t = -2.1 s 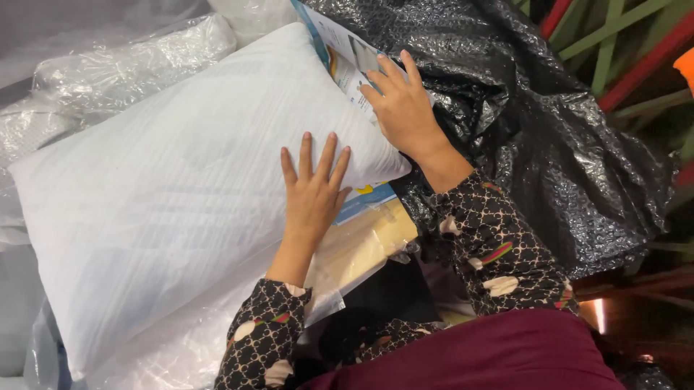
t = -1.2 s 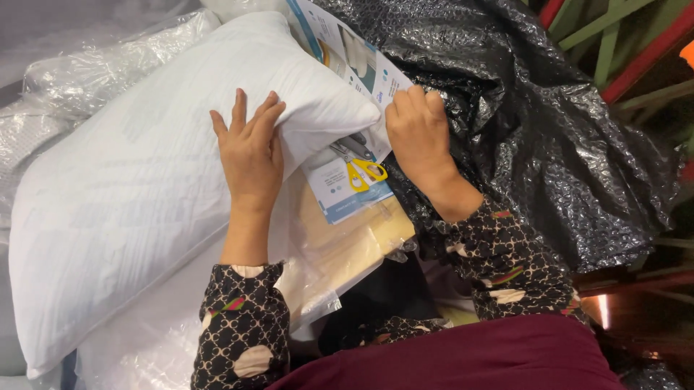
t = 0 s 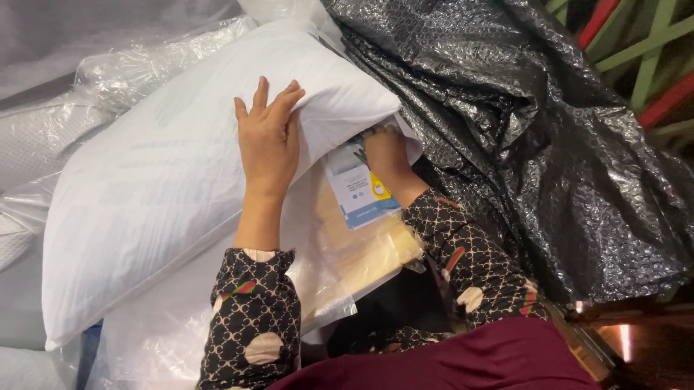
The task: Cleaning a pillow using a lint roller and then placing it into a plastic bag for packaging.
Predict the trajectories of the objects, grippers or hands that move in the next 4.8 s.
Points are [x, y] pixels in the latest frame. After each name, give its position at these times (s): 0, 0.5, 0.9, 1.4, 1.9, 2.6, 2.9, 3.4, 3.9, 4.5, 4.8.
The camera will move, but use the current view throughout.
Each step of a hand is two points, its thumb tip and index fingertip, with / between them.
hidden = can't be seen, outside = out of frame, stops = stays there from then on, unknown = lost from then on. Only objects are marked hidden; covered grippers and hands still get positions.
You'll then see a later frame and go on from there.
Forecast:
white pillow: [201, 168] [200, 170] [218, 173] [214, 189] [221, 186] stops
lint roller: hidden hidden [382, 167] [362, 205] [144, 191] [169, 186] [278, 81] [211, 195] [347, 97] [470, 20] [498, 21]
left hand: [292, 110]/[303, 94] [293, 112]/[304, 97] [332, 145]/[329, 129] [186, 206]/[141, 189] [205, 217]/[162, 204] [208, 216]/[158, 201] [206, 217]/[156, 199] [207, 215]/[158, 199] [205, 215]/[157, 199] [199, 208]/[156, 191] [200, 208]/[155, 189]
right hand: [371, 147]/[373, 142] [368, 151]/[374, 152] [392, 177]/[406, 176] [409, 217]/[395, 201] [208, 213]/[177, 201] [230, 210]/[205, 195] [310, 114]/[299, 95] [268, 232]/[242, 213] [349, 159]/[372, 114] [474, 82]/[479, 53] [474, 65]/[499, 56]

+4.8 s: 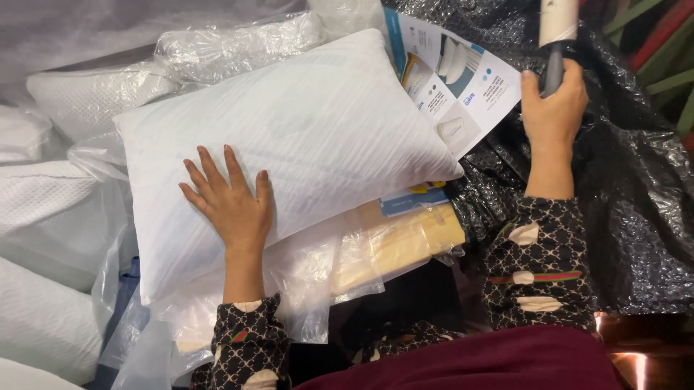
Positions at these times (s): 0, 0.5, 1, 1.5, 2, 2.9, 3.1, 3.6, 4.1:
lint roller: [557, 32] [316, 154] [396, 101] [198, 185] [140, 195] [150, 110] [218, 82] [262, 86] [314, 99]
left hand: [259, 170]/[226, 146] [246, 189]/[211, 171] [238, 205]/[202, 185] [203, 252]/[140, 249] [203, 252]/[149, 251] [199, 236]/[142, 223] [214, 220]/[156, 204] [224, 221]/[166, 205] [224, 221]/[168, 205]
right hand: [528, 71]/[553, 66] [367, 203]/[346, 174] [417, 150]/[415, 124] [259, 187]/[228, 181] [187, 186]/[168, 183] [197, 116]/[176, 110] [247, 95]/[241, 89] [301, 122]/[285, 102] [347, 141]/[334, 117]

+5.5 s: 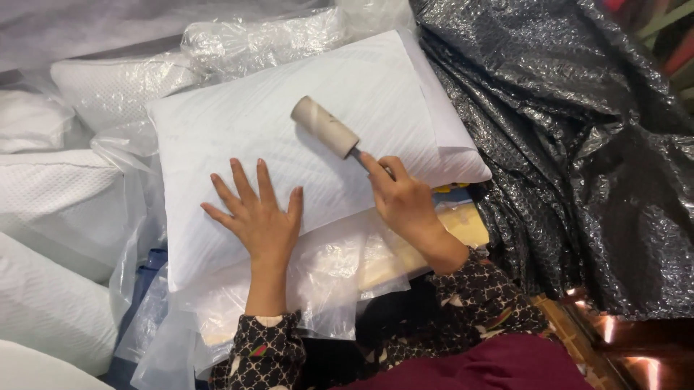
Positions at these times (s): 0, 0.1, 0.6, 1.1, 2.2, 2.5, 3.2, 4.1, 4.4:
lint roller: [337, 136] [343, 123] [394, 62] [421, 55] [304, 119] [402, 59] [473, 34] [419, 79] [398, 87]
right hand: [374, 179]/[364, 157] [378, 163]/[367, 142] [412, 97]/[407, 81] [436, 76]/[433, 69] [350, 145]/[333, 130] [422, 87]/[418, 77] [491, 68]/[489, 53] [443, 108]/[440, 97] [424, 126]/[419, 110]

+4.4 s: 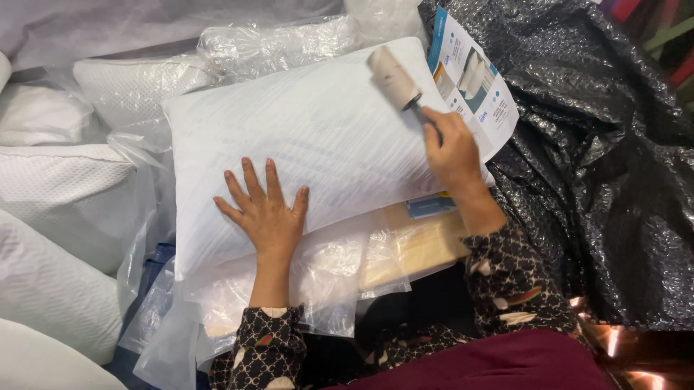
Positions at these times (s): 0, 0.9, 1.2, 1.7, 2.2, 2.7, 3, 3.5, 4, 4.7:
lint roller: [402, 89] [360, 186] [444, 135] [302, 213] [345, 110] [304, 74] [217, 164] [180, 148] [164, 125] [330, 53]
left hand: [306, 186]/[269, 158] [307, 188]/[272, 160] [309, 189]/[274, 161] [245, 203]/[207, 185] [249, 207]/[203, 193] [253, 217]/[204, 200] [259, 218]/[213, 204] [262, 220]/[216, 205] [261, 221]/[217, 206] [257, 222]/[211, 205]
right hand: [427, 128]/[422, 113] [397, 222]/[387, 205] [460, 175]/[460, 161] [346, 235]/[332, 225] [371, 151]/[368, 130] [330, 97]/[323, 83] [265, 173]/[244, 164] [219, 151]/[209, 148] [202, 122]/[194, 122] [352, 62]/[349, 66]

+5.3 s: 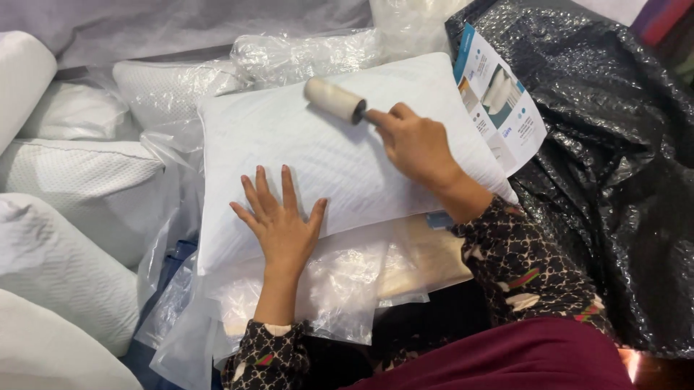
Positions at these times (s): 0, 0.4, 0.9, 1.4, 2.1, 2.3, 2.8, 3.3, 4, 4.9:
white pillow: [345, 157] [345, 157] [345, 157] [345, 157] [345, 157] [345, 157] [345, 157] [342, 153] [344, 154] [336, 118]
lint roller: [346, 105] [447, 72] [362, 165] [478, 121] [480, 133] [464, 148] [460, 158] [476, 166] [473, 163] [587, 56]
left hand: [325, 201]/[284, 167] [330, 201]/[294, 171] [329, 202]/[294, 171] [330, 203]/[296, 172] [329, 204]/[296, 172] [324, 202]/[295, 172] [318, 212]/[291, 183] [287, 250]/[250, 203] [240, 236]/[194, 209] [214, 185]/[191, 166]
right hand: [379, 131]/[367, 115] [461, 100]/[459, 89] [399, 200]/[387, 182] [488, 160]/[492, 143] [492, 172]/[495, 157] [477, 192]/[479, 176] [476, 199]/[476, 183] [478, 208]/[500, 194] [488, 193]/[496, 186] [492, 115]/[518, 103]

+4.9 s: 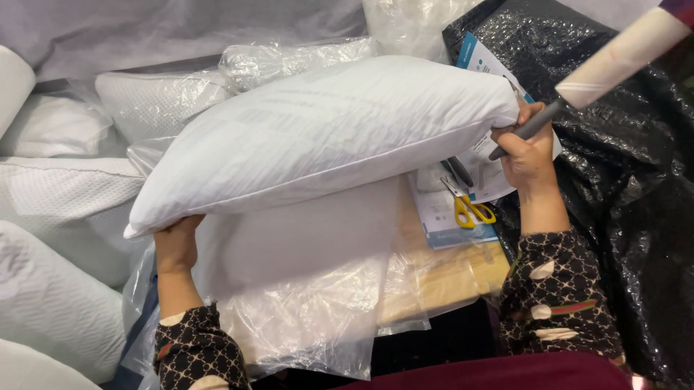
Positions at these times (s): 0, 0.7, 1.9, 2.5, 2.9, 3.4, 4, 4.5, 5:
white pillow: [331, 135] [320, 104] [344, 178] [334, 190] stops
lint roller: [599, 74] [602, 47] [309, 156] [428, 91] [264, 142] [302, 108] [430, 96] [336, 183] [431, 156]
left hand: [201, 207]/[177, 187] [154, 168]/[140, 172] [279, 226]/[229, 195] [292, 242]/[236, 204] [290, 241]/[235, 206] [291, 245]/[235, 210] [294, 241]/[239, 206] [294, 243]/[239, 206] [265, 233]/[238, 205]
right hand: [495, 133]/[523, 121] [471, 94]/[477, 68] [360, 184]/[348, 164] [449, 112]/[445, 105] [302, 166]/[291, 159] [331, 121]/[326, 121] [448, 124]/[447, 115] [377, 218]/[365, 201] [445, 204]/[453, 186]

